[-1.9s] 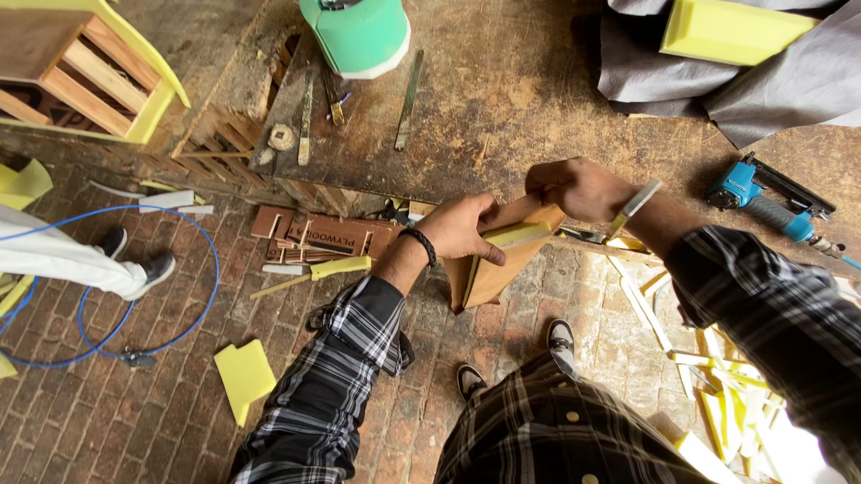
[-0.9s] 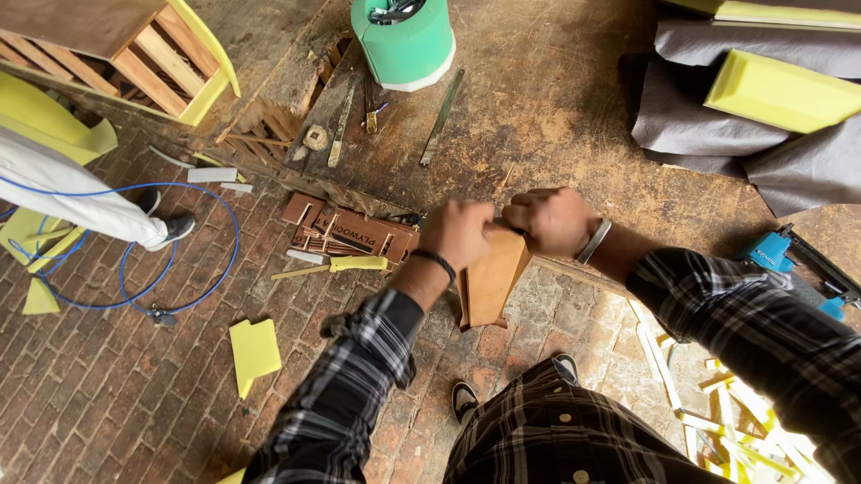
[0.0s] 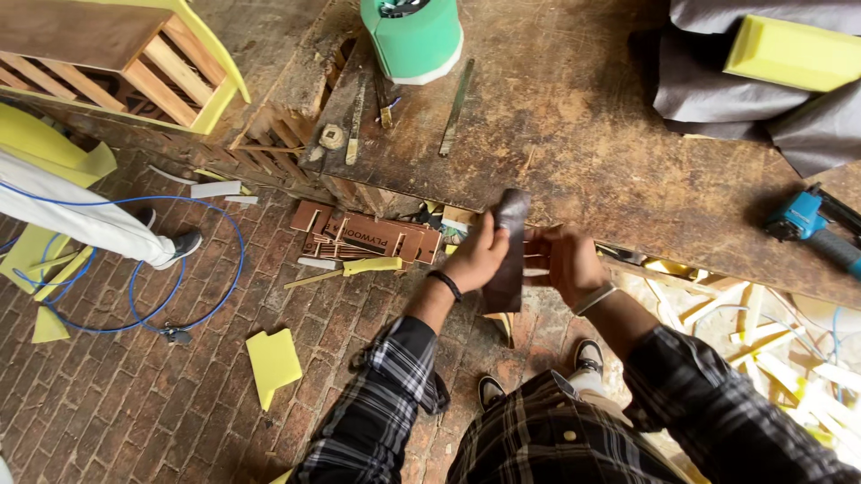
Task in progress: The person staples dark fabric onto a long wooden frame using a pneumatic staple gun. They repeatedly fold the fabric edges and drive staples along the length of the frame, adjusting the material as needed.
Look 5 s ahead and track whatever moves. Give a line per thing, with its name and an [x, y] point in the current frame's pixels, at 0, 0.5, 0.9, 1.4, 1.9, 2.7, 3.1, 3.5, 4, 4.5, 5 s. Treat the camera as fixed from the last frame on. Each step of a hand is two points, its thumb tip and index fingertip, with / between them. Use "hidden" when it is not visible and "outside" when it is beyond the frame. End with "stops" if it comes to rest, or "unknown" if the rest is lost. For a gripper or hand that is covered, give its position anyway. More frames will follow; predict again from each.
long wooden frame wrapped in dark fabric: [504, 269] [515, 265] [524, 257] [531, 271] [535, 276] [539, 292] [538, 296] [550, 283] [576, 279] [575, 285] [593, 282]
blue pneumatic staple gun: [818, 229] [818, 229] [818, 229] [808, 215] [723, 244] [703, 258] [703, 269] [729, 249] [817, 275] [846, 279] [742, 250]
left hand: [505, 228]/[503, 210] [491, 221]/[523, 220] [529, 239]/[500, 205] [512, 247]/[486, 209] [510, 260]/[483, 217] [527, 277]/[500, 220] [524, 279]/[503, 221] [536, 268]/[518, 219] [554, 268]/[541, 223] [552, 272]/[535, 232] [571, 270]/[556, 225]
right hand: [535, 223]/[517, 236] [531, 215]/[517, 225] [529, 223]/[514, 232] [748, 243]/[802, 206] [614, 276]/[604, 260] [576, 281]/[570, 256] [575, 287]/[569, 260] [653, 255]/[656, 251] [749, 279]/[754, 279] [765, 287]/[765, 285] [693, 275]/[700, 256]

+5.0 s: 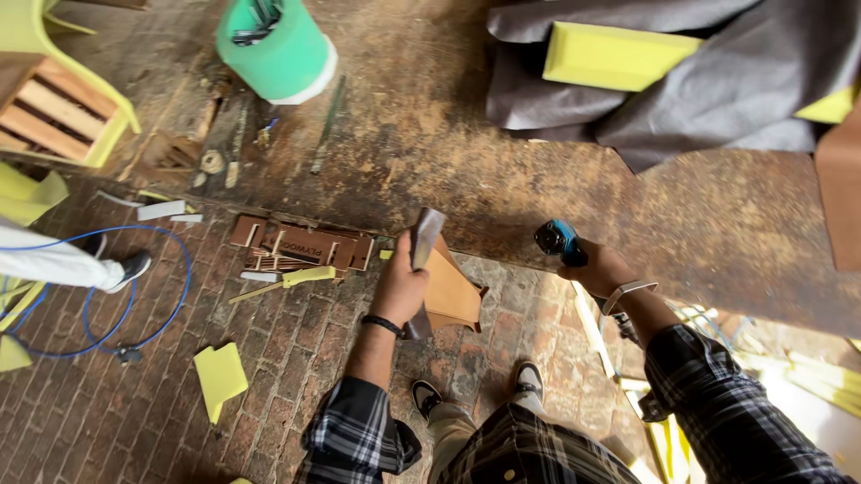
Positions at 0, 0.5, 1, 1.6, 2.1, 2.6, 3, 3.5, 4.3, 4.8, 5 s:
long wooden frame wrapped in dark fabric: [444, 282] [439, 287] [433, 290] [441, 291] [442, 287] [437, 291] [434, 289] [429, 292] stops
blue pneumatic staple gun: [565, 246] [560, 232] [564, 231] [566, 229] [563, 225] [567, 227] [569, 229] [565, 231] [563, 226] [477, 272] [475, 270]
right hand: [559, 271]/[568, 253] [553, 261]/[550, 226] [554, 260]/[548, 224] [557, 262]/[552, 224] [557, 259]/[548, 219] [561, 259]/[555, 221] [559, 263]/[554, 223] [558, 265]/[554, 221] [552, 254]/[563, 213] [472, 297]/[474, 275] [469, 291]/[463, 271]

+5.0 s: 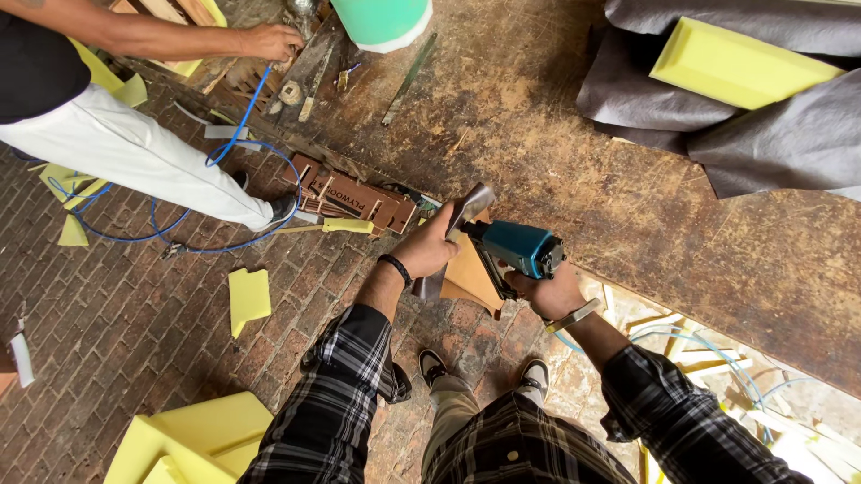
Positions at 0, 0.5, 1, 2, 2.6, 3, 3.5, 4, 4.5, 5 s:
long wooden frame wrapped in dark fabric: [463, 266] [460, 265] [471, 242] [484, 237] [595, 208] [672, 205] [622, 208] [581, 183] [597, 169] [598, 167]
blue pneumatic staple gun: [517, 255] [509, 261] [515, 276] [474, 369] [497, 339] [564, 147] [546, 64] [528, 59] stops
left hand: [455, 246]/[457, 200] [458, 247]/[462, 191] [466, 207]/[474, 190] [462, 185]/[465, 180] [333, 103]/[362, 117] [457, 181]/[457, 179] [454, 163]/[457, 178] [456, 169]/[461, 166] stops
right hand: [506, 276]/[504, 255] [498, 286]/[502, 262] [501, 300]/[504, 272] [481, 389]/[496, 387] [508, 365]/[524, 382] [572, 225]/[600, 183] [515, 138]/[513, 123] [455, 147]/[454, 141] [467, 143]/[462, 137] [457, 150]/[457, 148]

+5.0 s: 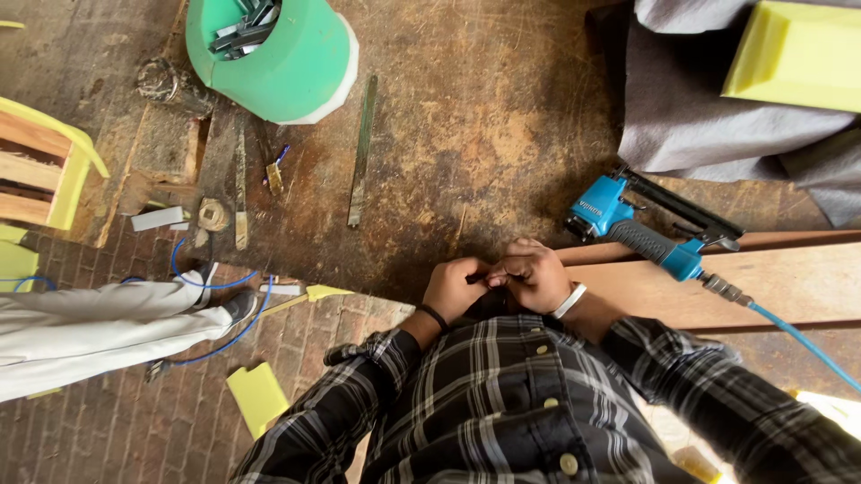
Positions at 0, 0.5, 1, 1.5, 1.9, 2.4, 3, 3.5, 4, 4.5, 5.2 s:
long wooden frame wrapped in dark fabric: [713, 285] [732, 284] [776, 275] [713, 276] [732, 275] [706, 275] [694, 276] [685, 271] [710, 279] [736, 281] [740, 288]
blue pneumatic staple gun: [643, 226] [643, 226] [631, 217] [548, 288] [541, 293] [547, 192] [551, 199] [551, 199] [551, 199] [546, 180] [538, 388]
left hand: [493, 283]/[490, 270] [503, 275]/[497, 288] [512, 275]/[506, 284] [513, 285]/[516, 288] [518, 290]/[524, 288] [495, 273]/[495, 280] [471, 279]/[475, 268] [499, 295]/[493, 291] [501, 332]/[497, 258] [499, 325]/[501, 266] [500, 328]/[504, 276]
right hand: [494, 278]/[495, 277] [544, 278]/[545, 249] [637, 258]/[656, 231] [574, 328]/[583, 314] [572, 326]/[580, 313] [546, 239]/[540, 189] [504, 289]/[507, 278] [488, 286]/[496, 276] [501, 315]/[503, 308] [530, 230]/[535, 191] [526, 406]/[546, 396]

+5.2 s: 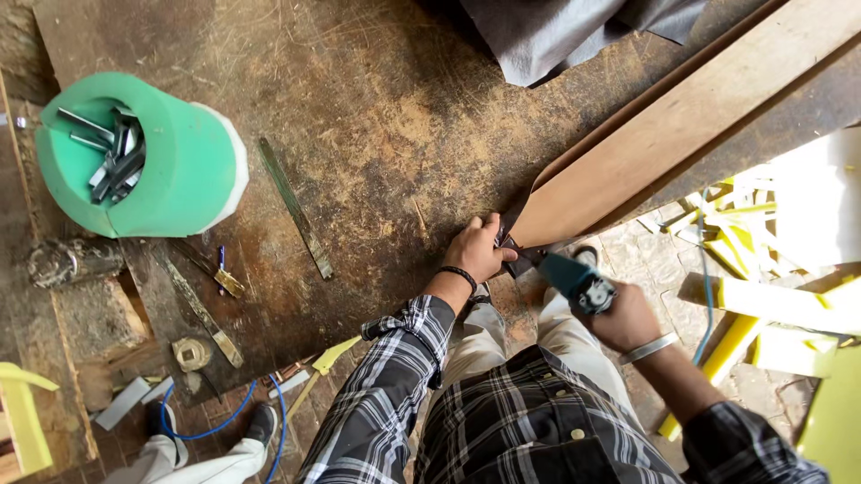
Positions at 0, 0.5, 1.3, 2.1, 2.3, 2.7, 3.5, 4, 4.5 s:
long wooden frame wrapped in dark fabric: [679, 118] [686, 139] [631, 157] [666, 167] [698, 147] [736, 127] [719, 97] [695, 116] [689, 120]
blue pneumatic staple gun: [576, 282] [554, 284] [600, 281] outside outside outside outside outside outside
left hand: [518, 256]/[495, 214] [511, 253]/[498, 217] [386, 272]/[389, 250] [769, 161]/[769, 144] [827, 129]/[823, 112] outside [855, 100]/[858, 58] [850, 101]/[843, 67] [852, 84]/[837, 72]
right hand: [573, 302]/[583, 285] [543, 309]/[560, 295] [591, 306]/[604, 307] outside outside outside [860, 103]/[852, 121] [841, 80]/[844, 97] outside

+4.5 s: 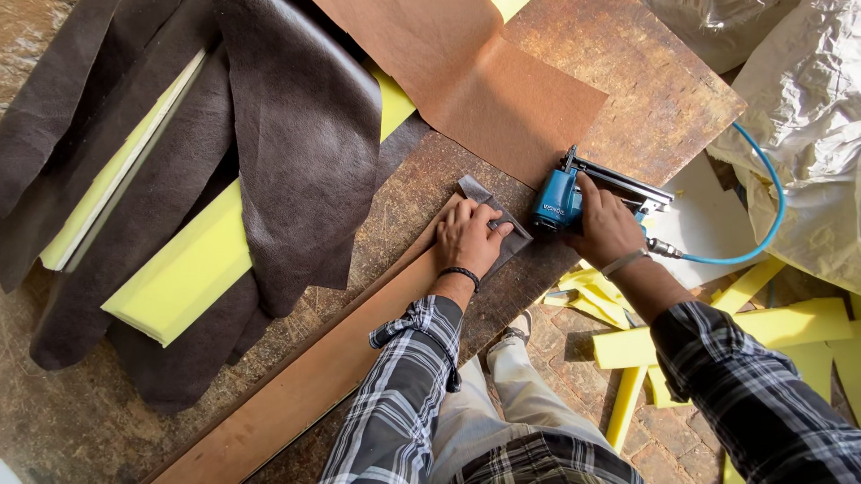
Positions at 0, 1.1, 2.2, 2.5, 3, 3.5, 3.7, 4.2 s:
long wooden frame wrapped in dark fabric: [343, 350] [335, 353] [459, 277] [480, 261] [476, 268] [449, 275] [459, 276] [362, 310]
blue pneumatic staple gun: [589, 199] [548, 241] [605, 172] [605, 172] [605, 172] [605, 172] [605, 172] [605, 157]
left hand: [512, 229]/[497, 219] [496, 221]/[497, 213] [504, 204]/[515, 197] [527, 200]/[544, 207] [543, 225]/[535, 236] [519, 210]/[528, 190] [520, 222]/[517, 204] [520, 226]/[510, 200]
right hand: [563, 239]/[588, 176] [550, 272]/[572, 274] [528, 227]/[538, 203] [541, 231]/[543, 225] [530, 228]/[529, 258] [517, 234]/[509, 244] [521, 226]/[510, 237] [590, 194]/[619, 147]

